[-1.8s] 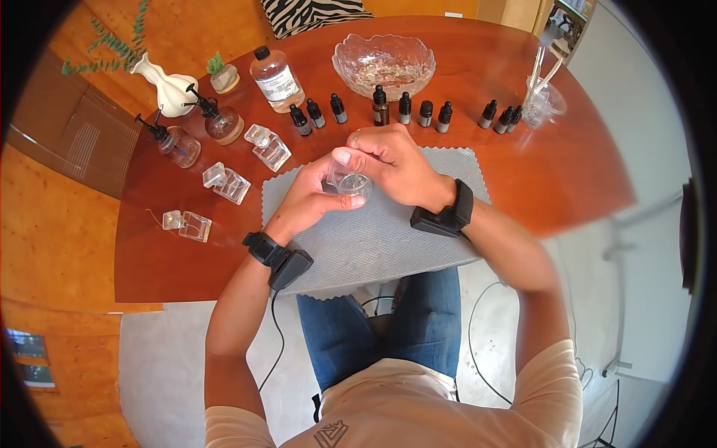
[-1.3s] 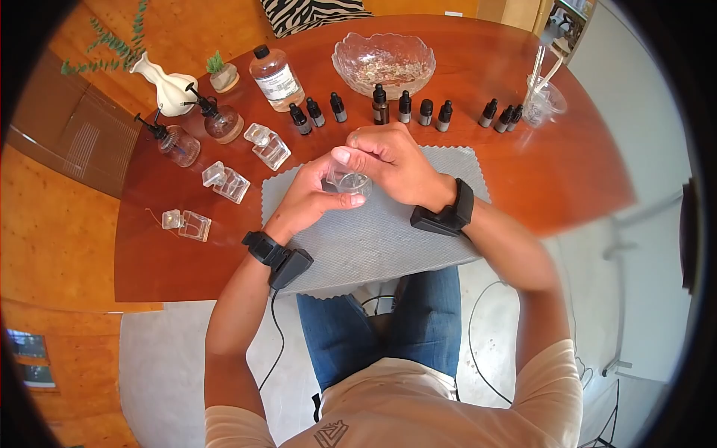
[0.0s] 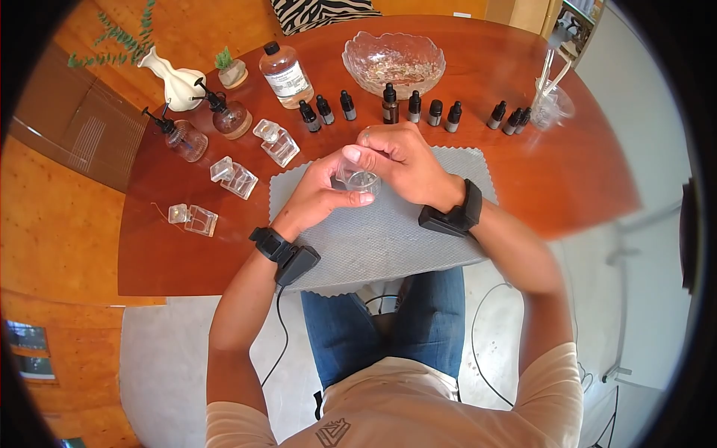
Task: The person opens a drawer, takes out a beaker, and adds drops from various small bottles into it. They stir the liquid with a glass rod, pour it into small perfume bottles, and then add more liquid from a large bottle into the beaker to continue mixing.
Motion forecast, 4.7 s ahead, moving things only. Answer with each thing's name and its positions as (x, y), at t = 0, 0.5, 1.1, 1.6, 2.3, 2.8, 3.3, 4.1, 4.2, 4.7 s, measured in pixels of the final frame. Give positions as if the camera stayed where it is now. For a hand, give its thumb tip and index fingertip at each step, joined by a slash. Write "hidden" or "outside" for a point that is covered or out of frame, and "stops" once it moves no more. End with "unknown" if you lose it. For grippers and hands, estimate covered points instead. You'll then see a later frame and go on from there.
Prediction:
right hand: (348, 153)/(368, 163) (348, 154)/(368, 163) (348, 155)/(369, 163) (349, 157)/(372, 164) (349, 157)/(371, 163) (358, 143)/(377, 161) (348, 155)/(370, 164) stops

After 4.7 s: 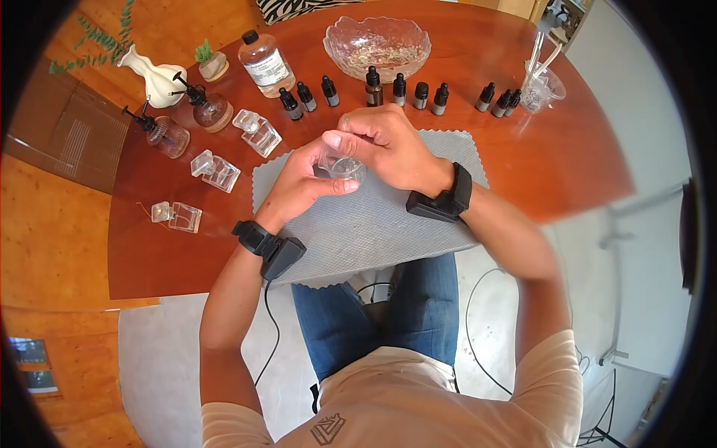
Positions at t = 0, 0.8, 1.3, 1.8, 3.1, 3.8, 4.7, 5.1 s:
glass stirring rod: (341, 147) (337, 140) (334, 141) (334, 141) (338, 139) (338, 139) (347, 139) (349, 132)
right hand: (328, 139)/(351, 148) (333, 124)/(355, 141) (332, 129)/(350, 141) (330, 130)/(350, 143) (335, 120)/(363, 139) (332, 126)/(364, 148) (334, 123)/(368, 141) (335, 115)/(359, 135)

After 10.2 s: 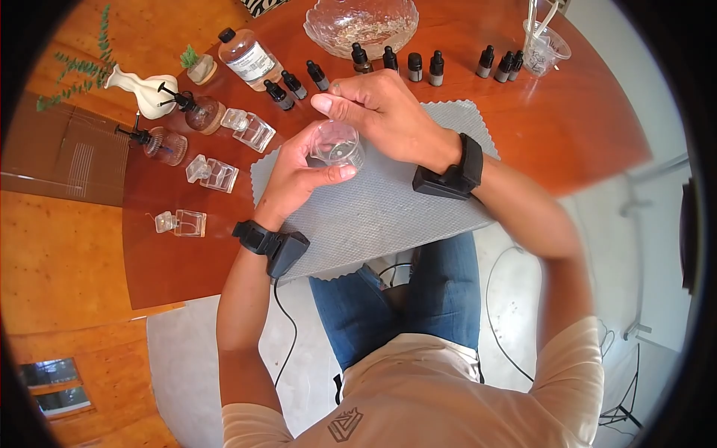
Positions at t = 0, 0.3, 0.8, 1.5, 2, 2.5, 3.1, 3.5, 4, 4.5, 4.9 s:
right hand: (315, 104)/(349, 119) (313, 107)/(340, 122) (316, 102)/(339, 122) (314, 104)/(333, 128) (316, 102)/(344, 125) (312, 106)/(338, 130) (316, 102)/(356, 118) (314, 108)/(355, 119) (313, 111)/(356, 120) (312, 111)/(352, 120) (314, 111)/(351, 123)

